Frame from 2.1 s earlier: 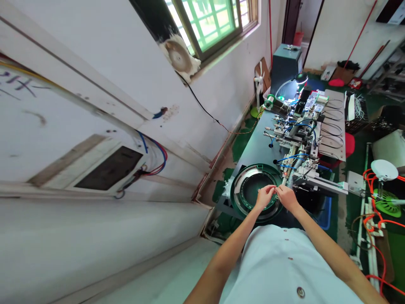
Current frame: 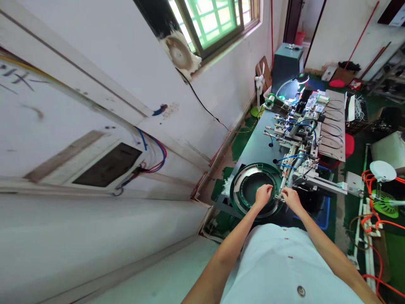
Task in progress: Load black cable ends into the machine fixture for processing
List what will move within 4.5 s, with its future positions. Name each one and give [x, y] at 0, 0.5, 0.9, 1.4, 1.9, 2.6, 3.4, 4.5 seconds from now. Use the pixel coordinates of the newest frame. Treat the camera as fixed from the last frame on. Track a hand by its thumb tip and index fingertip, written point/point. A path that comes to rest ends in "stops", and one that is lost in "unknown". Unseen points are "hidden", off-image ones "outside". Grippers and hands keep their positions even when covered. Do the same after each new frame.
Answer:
small black cable end: hidden [272, 178] [268, 178] [261, 186] [269, 193] [273, 193] [281, 192] hidden
left hand: [272, 188]/[275, 187] [272, 178]/[272, 177] [270, 176]/[269, 177] [261, 185]/[260, 184] [270, 191]/[268, 191] [272, 195]/[274, 191] [266, 171]/[264, 172] [271, 181]/[271, 180]
right hand: [281, 192]/[280, 194] [283, 190]/[284, 192] [283, 192]/[284, 192] [281, 191]/[283, 191] [281, 189]/[281, 191] [273, 196]/[271, 198] [278, 191]/[280, 190] [281, 189]/[282, 190]

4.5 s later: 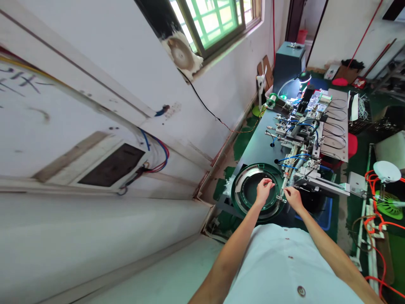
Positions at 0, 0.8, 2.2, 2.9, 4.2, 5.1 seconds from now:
small black cable end: [274, 184] [277, 191] [285, 192] [282, 193] stops
left hand: [272, 181]/[272, 181] [276, 192]/[276, 189] [265, 181]/[265, 182] [272, 191]/[271, 190] [275, 192]/[274, 193] [275, 193]/[274, 193]
right hand: [282, 189]/[284, 191] [277, 194]/[274, 195] [282, 192]/[285, 193] stops

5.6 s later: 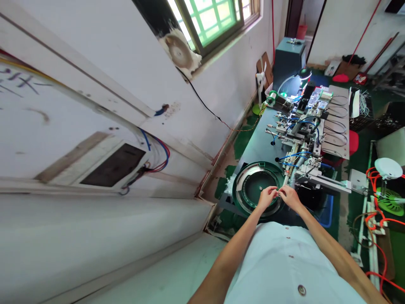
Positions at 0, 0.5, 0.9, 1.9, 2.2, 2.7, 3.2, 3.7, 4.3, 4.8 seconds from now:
small black cable end: hidden hidden [260, 169] [277, 186] [279, 188] [288, 188] [283, 190] hidden hidden hidden
small black cable end: hidden hidden hidden hidden hidden hidden [261, 172] [276, 185] [288, 188] [284, 188]
left hand: [275, 190]/[277, 188] [261, 168]/[260, 168] [262, 167]/[261, 167] [277, 186]/[277, 187] [277, 187]/[278, 186] [262, 170]/[261, 170] [261, 173]/[262, 173] [276, 184]/[276, 186] [277, 185]/[278, 184] [272, 184]/[274, 181]
right hand: [280, 191]/[279, 194] [287, 187]/[287, 190] [282, 188]/[283, 189] [279, 187]/[276, 187] [280, 188]/[278, 190] [286, 188]/[288, 189] [280, 190]/[282, 189] [278, 187]/[275, 187] [288, 188]/[288, 191] [280, 189]/[283, 188]

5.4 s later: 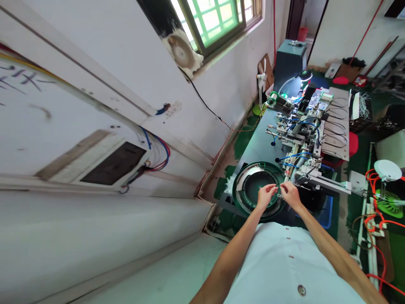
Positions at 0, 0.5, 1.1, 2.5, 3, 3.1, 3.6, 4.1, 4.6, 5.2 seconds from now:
small black cable end: [277, 187] [276, 189] [288, 189] hidden hidden hidden hidden hidden hidden hidden
small black cable end: hidden hidden [261, 168] [277, 188] [288, 190] [287, 190] [283, 190] hidden hidden hidden
small black cable end: hidden hidden hidden hidden hidden hidden hidden [267, 179] [269, 183] [275, 187]
left hand: [277, 187]/[277, 185] [278, 187]/[280, 187] [262, 170]/[263, 171] [278, 188]/[279, 187] [267, 173]/[267, 172] [268, 174]/[267, 172] unknown
right hand: [281, 187]/[279, 188] [277, 190]/[276, 191] [285, 188]/[288, 190] [278, 190]/[273, 189] [286, 189]/[287, 191] [285, 190]/[287, 191] [281, 192]/[283, 189] [280, 192]/[282, 188] [278, 190]/[280, 186] [277, 189]/[274, 188]

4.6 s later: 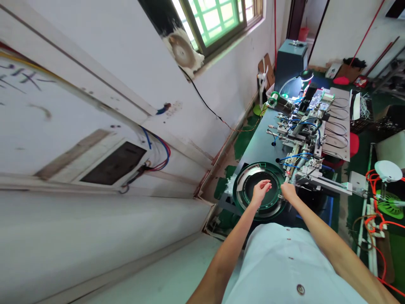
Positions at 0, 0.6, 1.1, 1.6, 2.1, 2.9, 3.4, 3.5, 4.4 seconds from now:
small black cable end: [270, 183] [276, 187] [290, 188] [284, 191] [284, 191] hidden hidden hidden hidden
left hand: [271, 183]/[271, 182] [276, 187]/[278, 187] [271, 177]/[271, 174] [273, 175]/[271, 174] [271, 180]/[273, 178] [273, 180]/[275, 179] [273, 173]/[271, 173] [273, 172]/[270, 172] [277, 184]/[275, 183]
right hand: [278, 191]/[280, 186] [277, 189]/[275, 189] [288, 189]/[290, 191] [281, 192]/[283, 190] [282, 192]/[284, 191] [285, 188]/[285, 189] [281, 191]/[283, 188] [280, 190]/[283, 187] [280, 186]/[276, 186]

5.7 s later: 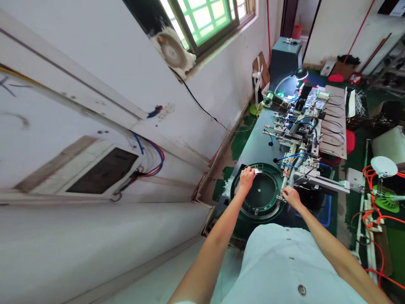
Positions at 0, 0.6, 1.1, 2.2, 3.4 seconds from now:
small black cable end: hidden [258, 174] [269, 186] [271, 190] [270, 192]
left hand: [255, 174]/[255, 174] [258, 174]/[259, 174] [269, 184]/[269, 186] [272, 189]/[272, 190] [270, 190]/[270, 191]

